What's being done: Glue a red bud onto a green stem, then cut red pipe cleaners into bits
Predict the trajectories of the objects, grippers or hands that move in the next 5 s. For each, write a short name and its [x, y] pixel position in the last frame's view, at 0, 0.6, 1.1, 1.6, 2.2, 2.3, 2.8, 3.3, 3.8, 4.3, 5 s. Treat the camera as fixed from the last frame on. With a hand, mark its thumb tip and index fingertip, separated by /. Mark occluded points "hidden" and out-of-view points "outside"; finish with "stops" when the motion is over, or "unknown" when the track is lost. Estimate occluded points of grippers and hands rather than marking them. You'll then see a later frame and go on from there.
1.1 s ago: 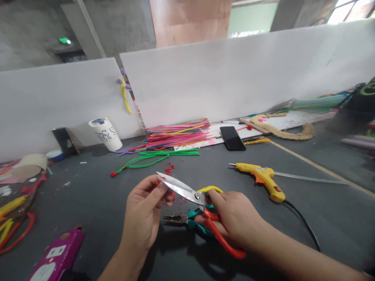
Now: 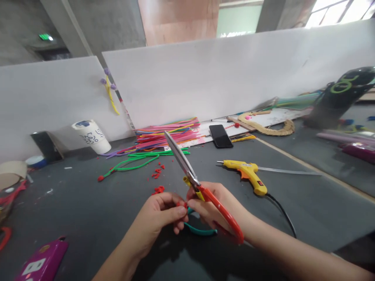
red and yellow handled scissors: [198, 186] [193, 187] [192, 188] [196, 189] [189, 201] [189, 201] [189, 201] [190, 203] [189, 200] [197, 190] [192, 193]
short red pipe cleaner piece: [186, 205] [189, 208] [187, 208] [170, 190] [148, 186] [147, 184] [146, 183] [146, 183] [150, 181] [187, 209] [188, 210]
left hand: [188, 209]/[185, 212] [187, 211]/[187, 209] [186, 210]/[190, 212] [171, 194]/[171, 196] [151, 187]/[148, 185] [150, 187]/[148, 184] [151, 186]/[150, 185] [151, 186]/[151, 189] [151, 186]/[150, 184] [191, 213]/[188, 215] [187, 212]/[190, 213]
right hand: [188, 204]/[191, 204] [199, 209]/[198, 208] [197, 209]/[197, 209] [187, 207]/[198, 205] [185, 214]/[196, 206] [185, 214]/[197, 206] [186, 214]/[197, 207] [185, 215]/[198, 209] [188, 211]/[201, 212] [190, 207]/[192, 207] [195, 212]/[196, 211]

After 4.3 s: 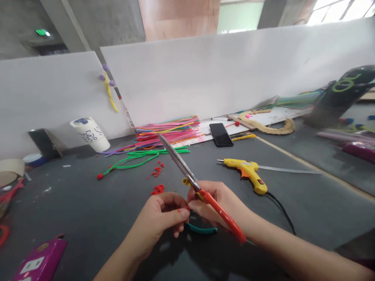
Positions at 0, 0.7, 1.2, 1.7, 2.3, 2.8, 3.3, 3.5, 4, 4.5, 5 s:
red and yellow handled scissors: [198, 189] [192, 191] [192, 192] [188, 199] [189, 199] [189, 199] [194, 196] [199, 182] [197, 181] [196, 183] [197, 174]
short red pipe cleaner piece: [187, 208] [188, 208] [188, 210] [150, 179] [146, 180] [146, 180] [157, 185] [172, 193] [187, 205] [187, 205] [152, 174]
left hand: [192, 212]/[188, 214] [187, 211]/[191, 211] [187, 213]/[191, 214] [153, 182]/[153, 184] [150, 184]/[150, 186] [151, 184]/[150, 184] [157, 187]/[156, 189] [173, 195]/[171, 200] [185, 200]/[187, 212] [187, 207]/[188, 210] [150, 174]/[150, 179]
right hand: [191, 206]/[193, 206] [195, 211]/[196, 210] [193, 209]/[197, 209] [184, 214]/[196, 204] [186, 209]/[197, 203] [186, 210]/[199, 207] [188, 205]/[201, 209] [189, 196]/[191, 200] [188, 199]/[191, 202] [185, 201]/[190, 203] [192, 185]/[198, 189]

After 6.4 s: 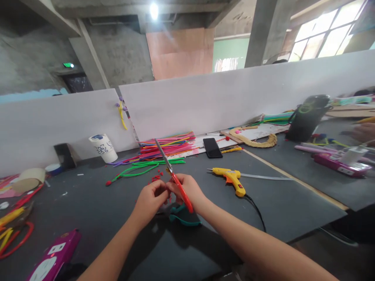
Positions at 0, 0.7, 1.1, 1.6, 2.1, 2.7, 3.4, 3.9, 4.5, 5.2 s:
red and yellow handled scissors: [173, 175] [168, 187] [170, 186] [172, 186] [179, 194] [180, 198] [180, 198] [179, 198] [179, 196] [177, 185]
short red pipe cleaner piece: [168, 188] [167, 199] [169, 200] [168, 197] [148, 182] [146, 183] [145, 182] [144, 182] [146, 181] [170, 200]
left hand: [170, 190]/[169, 194] [165, 203]/[168, 207] [168, 201]/[170, 205] [170, 199]/[170, 200] [150, 184]/[149, 184] [147, 185]/[148, 185] [146, 185]/[148, 186] [147, 184]/[148, 185] [149, 183]/[150, 183] [172, 200]/[173, 204]
right hand: [168, 183]/[169, 186] [172, 201]/[170, 201] [174, 199]/[174, 200] [174, 199]/[175, 198] [177, 200]/[183, 196] [180, 205]/[187, 201] [178, 206]/[187, 201] [179, 205]/[188, 202] [181, 202]/[188, 203] [172, 199]/[174, 198]

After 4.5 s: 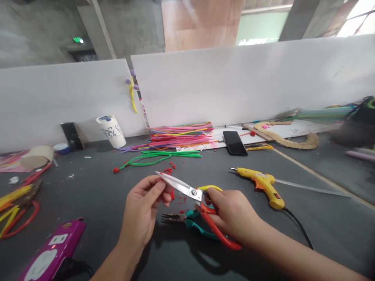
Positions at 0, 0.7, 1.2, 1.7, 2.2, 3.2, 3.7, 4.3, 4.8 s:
red and yellow handled scissors: [199, 199] [202, 188] [196, 190] [202, 187] [207, 205] [205, 205] [204, 204] [206, 188] [201, 191]
short red pipe cleaner piece: [162, 178] [193, 206] [192, 207] [182, 193] [170, 186] [169, 185] [168, 183] [188, 202] [192, 206]
left hand: [166, 182]/[167, 182] [194, 207]/[196, 212] [195, 210]/[194, 208] [185, 196]/[183, 196] [175, 190]/[174, 188] [176, 189]/[175, 190] [174, 189]/[172, 190] [193, 208]/[191, 212] [193, 210]/[194, 208]
right hand: [202, 207]/[211, 209] [195, 206]/[198, 205] [199, 209]/[200, 208] [195, 203]/[203, 205] [202, 222]/[215, 212] [203, 217]/[216, 212] [203, 215]/[217, 213] [198, 205]/[198, 205] [200, 210]/[202, 210]

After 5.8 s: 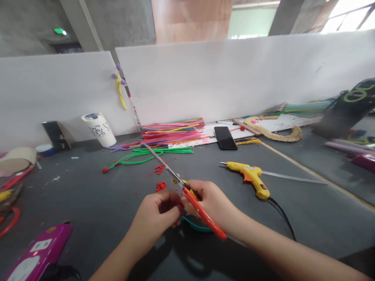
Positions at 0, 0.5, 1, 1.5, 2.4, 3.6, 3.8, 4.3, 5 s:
red and yellow handled scissors: [183, 187] [194, 198] [194, 200] [192, 200] [192, 202] [189, 182] [185, 185] [192, 179] [193, 181]
short red pipe cleaner piece: [181, 204] [157, 181] [157, 182] [156, 182] [156, 181] [180, 200] [181, 205] [182, 202] [180, 200]
left hand: [184, 209]/[185, 209] [160, 186]/[161, 187] [158, 187]/[158, 186] [158, 187]/[159, 185] [156, 186]/[158, 186] [183, 205]/[181, 208] [182, 208]/[182, 210] [181, 207]/[180, 213] [184, 201]/[180, 205]
right hand: [184, 204]/[187, 205] [192, 213]/[202, 204] [191, 213]/[203, 206] [191, 210]/[202, 204] [189, 211]/[202, 207] [185, 202]/[189, 202] [186, 205]/[189, 204] [182, 198]/[187, 201] [184, 198]/[187, 199]

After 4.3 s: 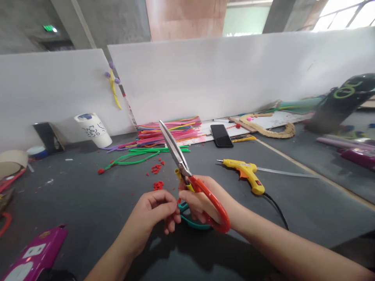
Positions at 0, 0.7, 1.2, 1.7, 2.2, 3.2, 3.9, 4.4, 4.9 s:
red and yellow handled scissors: [189, 178] [189, 180] [187, 184] [185, 185] [189, 183] [189, 202] [189, 200] [188, 200] [194, 188]
short red pipe cleaner piece: [179, 201] [177, 199] [180, 202] [179, 203] [167, 189] [149, 183] [148, 183] [147, 183] [155, 183]
left hand: [178, 206]/[177, 212] [181, 200]/[177, 204] [181, 206]/[181, 212] [181, 207]/[180, 207] [169, 192]/[167, 194] [151, 186]/[150, 189] [150, 186]/[150, 188] [150, 185]/[150, 188] [155, 184]/[155, 186]
right hand: [179, 197]/[184, 199] [181, 196]/[184, 198] [182, 202]/[184, 202] [185, 200]/[186, 203] [180, 198]/[192, 196] [184, 214]/[199, 208] [185, 210]/[199, 207] [185, 209]/[199, 208] [185, 198]/[205, 202]

